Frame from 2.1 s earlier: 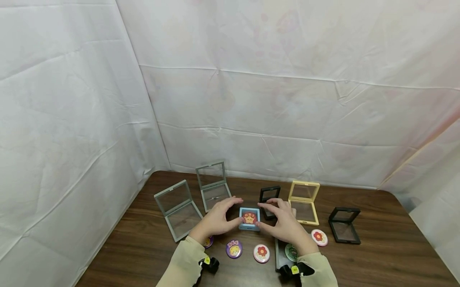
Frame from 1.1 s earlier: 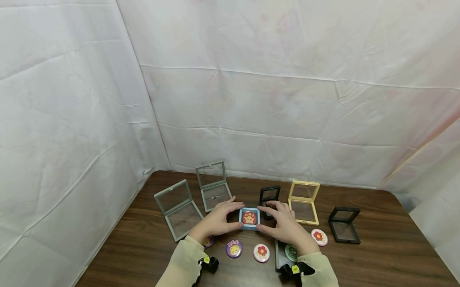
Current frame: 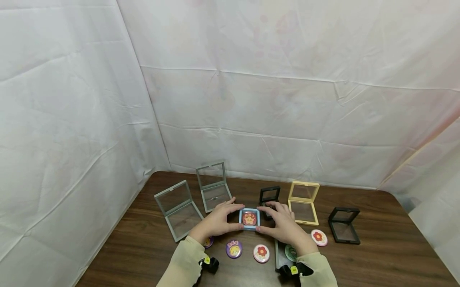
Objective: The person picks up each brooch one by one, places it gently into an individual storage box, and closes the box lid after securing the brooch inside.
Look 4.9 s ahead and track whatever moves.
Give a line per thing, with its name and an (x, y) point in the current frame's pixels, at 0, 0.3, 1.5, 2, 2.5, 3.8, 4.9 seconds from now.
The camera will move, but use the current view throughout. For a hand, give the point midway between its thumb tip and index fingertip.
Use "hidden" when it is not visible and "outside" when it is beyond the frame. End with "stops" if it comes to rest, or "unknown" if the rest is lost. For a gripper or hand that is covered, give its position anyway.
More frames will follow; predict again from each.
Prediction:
right hand: (256, 219) (256, 220) (257, 220) (257, 220) (256, 219) (272, 194) (275, 199)

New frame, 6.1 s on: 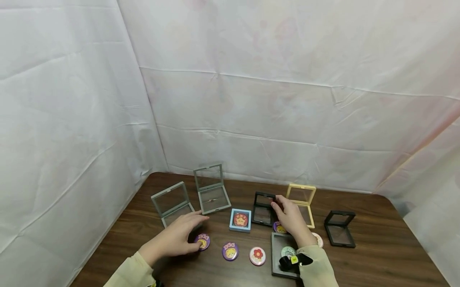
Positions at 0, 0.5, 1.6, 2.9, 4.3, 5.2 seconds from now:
purple and yellow round brooch: (203, 242) (202, 242) (202, 241) (204, 235) (243, 212) (256, 213)
left hand: (203, 231) (201, 239) (202, 244) (204, 237) (245, 213) (258, 215)

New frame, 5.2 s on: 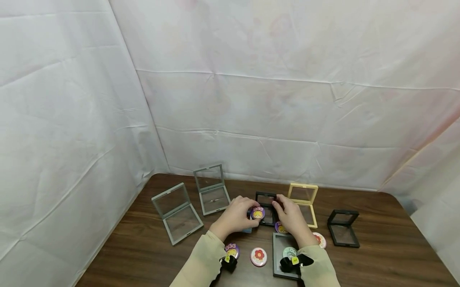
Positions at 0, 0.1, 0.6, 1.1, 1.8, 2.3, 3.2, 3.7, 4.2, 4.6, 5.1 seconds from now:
left hand: (259, 216) (260, 216) (262, 215) (263, 217) (263, 218) (262, 217) (263, 217) (258, 213) (254, 204) (256, 204) (257, 210)
right hand: (272, 203) (272, 203) (272, 203) (272, 203) (272, 203) (272, 203) (272, 202) (273, 202) (274, 202) (275, 205) (273, 213)

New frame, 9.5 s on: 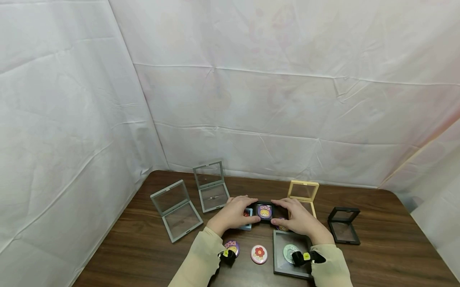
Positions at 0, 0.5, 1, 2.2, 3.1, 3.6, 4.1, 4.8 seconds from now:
left hand: (259, 210) (259, 211) (259, 211) (259, 210) (237, 207) (202, 216) (167, 221) (153, 204)

